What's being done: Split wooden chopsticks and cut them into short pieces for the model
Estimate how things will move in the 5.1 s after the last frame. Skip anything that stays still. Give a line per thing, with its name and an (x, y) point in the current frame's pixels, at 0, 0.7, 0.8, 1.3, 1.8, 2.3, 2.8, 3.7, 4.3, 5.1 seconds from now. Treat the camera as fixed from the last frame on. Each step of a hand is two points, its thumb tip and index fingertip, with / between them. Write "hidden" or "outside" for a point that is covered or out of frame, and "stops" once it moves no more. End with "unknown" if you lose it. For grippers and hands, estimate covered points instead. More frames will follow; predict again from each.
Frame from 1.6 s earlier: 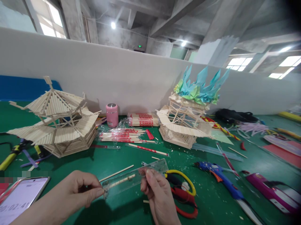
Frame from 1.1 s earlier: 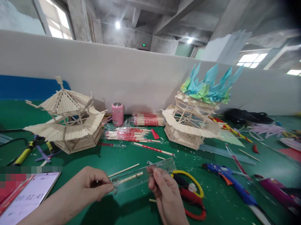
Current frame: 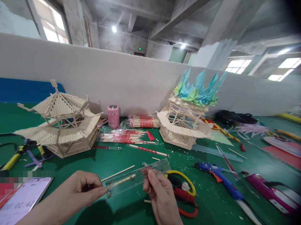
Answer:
clear plastic ruler: (138, 177) (137, 177) (137, 177) (137, 177) (136, 178) (136, 178) (136, 178) (124, 168) (118, 183) (118, 183)
shorter wooden chopstick piece: (121, 181) (121, 182) (120, 182) (121, 182) (120, 182) (120, 182) (120, 183) (108, 173) (103, 199) (102, 195)
left hand: (109, 188)/(100, 203) (110, 189)/(97, 204) (109, 189)/(97, 203) (110, 188)/(99, 201) (109, 191)/(101, 203) (109, 191)/(99, 204) (109, 190)/(99, 203) (97, 182)/(87, 195) (97, 198)/(97, 185) (100, 198)/(99, 182)
right hand: (150, 171)/(142, 174) (149, 170)/(142, 174) (149, 170)/(142, 175) (149, 170)/(142, 176) (147, 169)/(139, 183) (146, 169)/(140, 186) (147, 170)/(140, 183) (151, 152)/(143, 155) (132, 168)/(131, 170) (130, 182)/(125, 174)

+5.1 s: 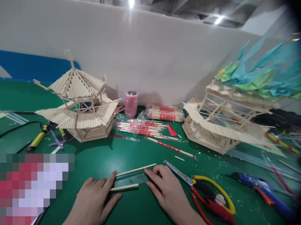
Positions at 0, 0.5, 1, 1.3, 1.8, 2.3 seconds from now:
clear plastic ruler: (137, 179) (135, 180) (133, 180) (132, 184) (131, 189) (131, 189)
shorter wooden chopstick piece: (120, 188) (123, 212) (122, 209) (119, 215) (115, 220) (116, 220)
longer bare wooden chopstick: (135, 170) (135, 170) (129, 171) (129, 175) (129, 179) (129, 179)
left hand: (118, 191)/(117, 173) (117, 199)/(120, 186) (111, 199)/(118, 186) (108, 201)/(116, 189) (106, 205)/(116, 192) (106, 204)/(116, 193)
right hand: (150, 181)/(144, 170) (147, 181)/(140, 168) (138, 167)/(137, 170) (140, 171)/(139, 175) (139, 175)/(138, 180) (138, 175)/(138, 181)

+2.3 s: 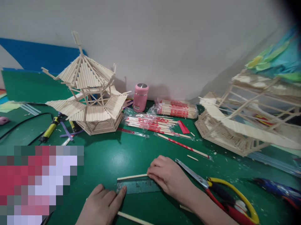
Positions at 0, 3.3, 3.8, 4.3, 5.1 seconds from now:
clear plastic ruler: (142, 186) (153, 185) (153, 185) (150, 185) (148, 186)
shorter wooden chopstick piece: (126, 216) hidden hidden hidden (129, 203)
longer bare wooden chopstick: (139, 176) (148, 178) (147, 177) (143, 178) (141, 176)
right hand: (149, 172)/(148, 178) (176, 192)/(164, 159) (176, 193)/(164, 161) (170, 189)/(159, 164) (167, 191)/(158, 165)

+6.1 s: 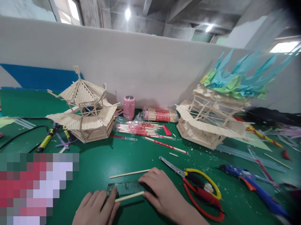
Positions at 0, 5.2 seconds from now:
clear plastic ruler: (131, 189) (161, 188)
right hand: (144, 194)/(138, 184) (183, 180)/(165, 172)

